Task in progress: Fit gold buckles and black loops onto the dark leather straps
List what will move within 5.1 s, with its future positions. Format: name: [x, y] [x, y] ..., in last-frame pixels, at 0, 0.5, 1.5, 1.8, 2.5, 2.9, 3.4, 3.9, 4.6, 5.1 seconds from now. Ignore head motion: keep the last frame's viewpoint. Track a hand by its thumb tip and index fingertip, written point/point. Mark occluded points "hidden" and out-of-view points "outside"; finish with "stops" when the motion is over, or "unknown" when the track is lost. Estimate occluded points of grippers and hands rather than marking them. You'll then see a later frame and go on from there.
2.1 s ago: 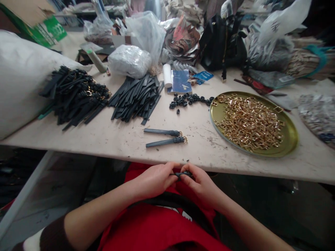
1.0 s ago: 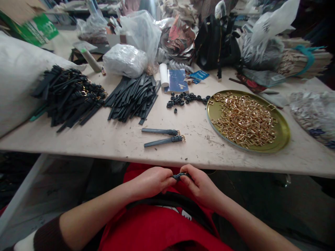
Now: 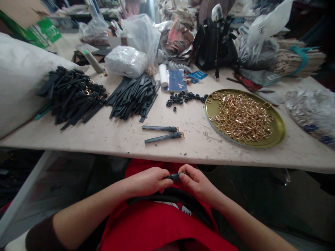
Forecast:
dark leather strap with gold buckle: [175, 178] [174, 176] [173, 155] [174, 163] [173, 166] [163, 150] [154, 134] [164, 133] [162, 130] [162, 130]
dark leather strap: hidden hidden hidden hidden hidden hidden hidden [158, 110] [153, 149] [149, 124]
small black loop: [175, 109] [175, 109] [175, 109] [175, 109] [175, 109] [175, 109] [175, 109] [175, 109] [176, 113] [175, 118]
left hand: [173, 183]/[165, 190] [173, 177]/[168, 188] [171, 157]/[166, 165] [175, 168]/[171, 175] [171, 168]/[165, 177] [168, 152]/[168, 160] [154, 104]/[153, 107] [152, 114]/[154, 119] [164, 134]/[168, 131] [149, 116]/[150, 109]
right hand: [179, 175]/[181, 178] [175, 173]/[177, 178] [179, 149]/[174, 153] [180, 157]/[174, 160] [176, 171]/[170, 166] [172, 157]/[166, 153] [164, 135]/[163, 126] [179, 133]/[180, 121] [178, 111]/[176, 113] [173, 120]/[178, 123]

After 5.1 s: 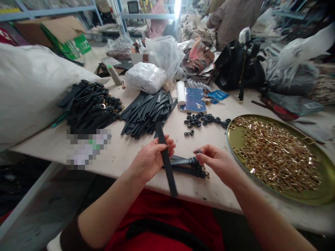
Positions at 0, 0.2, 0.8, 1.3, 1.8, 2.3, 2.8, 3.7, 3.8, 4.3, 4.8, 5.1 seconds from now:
dark leather strap: [166, 159] [168, 155] [170, 248] [186, 198] [200, 181] [196, 171] [199, 186] [178, 199] [179, 197] [185, 185] [192, 211] [195, 222]
small black loop: [197, 152] [199, 185] [219, 214] [201, 193] hidden hidden hidden hidden hidden hidden hidden hidden
gold buckle: hidden hidden hidden hidden hidden hidden [223, 173] [194, 188] [194, 187] [196, 191] [202, 205] [189, 226]
left hand: [168, 148]/[169, 139] [164, 148]/[162, 138] [200, 224]/[201, 228] [188, 199]/[185, 210] [197, 186]/[197, 173] [197, 173]/[194, 182] [210, 194]/[202, 195] [195, 188]/[190, 192] [195, 186]/[191, 191] [195, 190]/[191, 195] [189, 216]/[188, 225] [194, 234]/[193, 232]
right hand: [195, 155]/[199, 157] [201, 182]/[199, 183] [222, 210]/[216, 208] [203, 193]/[199, 185] [198, 186]/[196, 182] [249, 143]/[251, 145] [234, 176]/[229, 176] [196, 196]/[194, 200] [195, 195]/[193, 199] [196, 198]/[197, 192] [206, 207]/[202, 197] [197, 236]/[197, 226]

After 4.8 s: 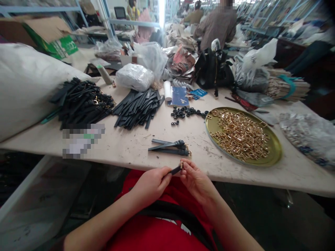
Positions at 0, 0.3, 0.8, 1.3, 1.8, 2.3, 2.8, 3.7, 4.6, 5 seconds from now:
dark leather strap: [174, 172] [176, 175] [174, 170] [176, 166] [177, 169] [181, 185] [176, 164] [169, 139] [172, 159] [169, 152]
gold buckle: [182, 166] [172, 178] [173, 174] [173, 165] [175, 170] [177, 183] [172, 161] hidden [174, 163] [177, 159]
small black loop: [177, 123] [177, 123] [177, 123] [177, 123] [177, 123] [177, 123] [177, 123] [180, 133] [180, 154] [176, 156]
left hand: [172, 174]/[172, 182] [175, 184]/[175, 184] [174, 174]/[172, 179] [175, 168]/[174, 174] [176, 171]/[174, 177] [178, 186]/[177, 193] [173, 166]/[171, 166] [170, 140]/[169, 147] [174, 161]/[177, 155] [172, 153]/[171, 149]
right hand: [184, 165]/[182, 162] [176, 180]/[177, 178] [177, 169]/[176, 170] [176, 166]/[176, 167] [177, 171]/[177, 171] [179, 189]/[180, 187] [177, 168]/[175, 172] [180, 133]/[179, 131] [180, 154]/[179, 154] [178, 150]/[174, 151]

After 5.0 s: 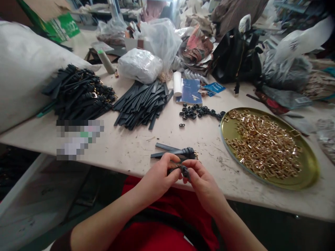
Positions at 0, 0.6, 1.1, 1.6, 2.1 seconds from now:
dark leather strap: [177, 167] [177, 177] [182, 206] [183, 225] [185, 211]
gold buckle: [186, 180] [190, 172] [202, 206] hidden hidden
small black loop: [185, 172] [184, 180] [186, 208] [189, 223] [184, 212]
left hand: [180, 169]/[179, 163] [183, 179]/[180, 175] [185, 218]/[189, 205] [183, 236]/[194, 213] [184, 216]/[189, 199]
right hand: [189, 169]/[183, 167] [185, 177]/[185, 176] [189, 202]/[187, 199] [192, 215]/[193, 212] [187, 211]/[187, 209]

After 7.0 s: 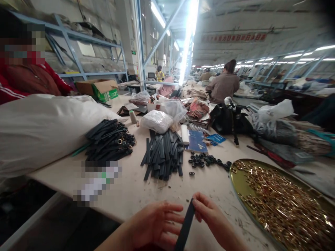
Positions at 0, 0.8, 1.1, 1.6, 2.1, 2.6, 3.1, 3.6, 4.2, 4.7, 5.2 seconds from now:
dark leather strap: [186, 224] hidden hidden hidden [194, 215] [184, 193] [200, 215] [208, 240] [197, 221] [199, 221] [203, 250]
gold buckle: hidden hidden hidden hidden hidden [236, 165] [228, 191] [201, 244] [192, 225] [194, 225] outside

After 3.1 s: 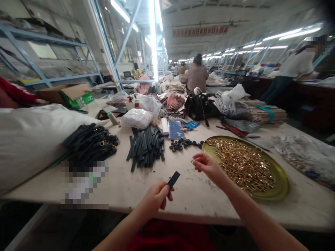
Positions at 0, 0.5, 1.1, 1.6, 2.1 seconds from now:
dark leather strap: [171, 183] [174, 195] [172, 189] [172, 188] [173, 204]
gold buckle: [193, 162] [170, 199] [168, 193] [169, 192] [170, 210]
left hand: [171, 188]/[173, 195] [170, 205]/[173, 215] [170, 193]/[169, 199] [171, 192]/[170, 198] [171, 207]/[169, 215]
right hand: [194, 162]/[193, 160] [172, 197]/[172, 194] [172, 184]/[173, 192] [173, 185]/[174, 191] [173, 205]/[174, 207]

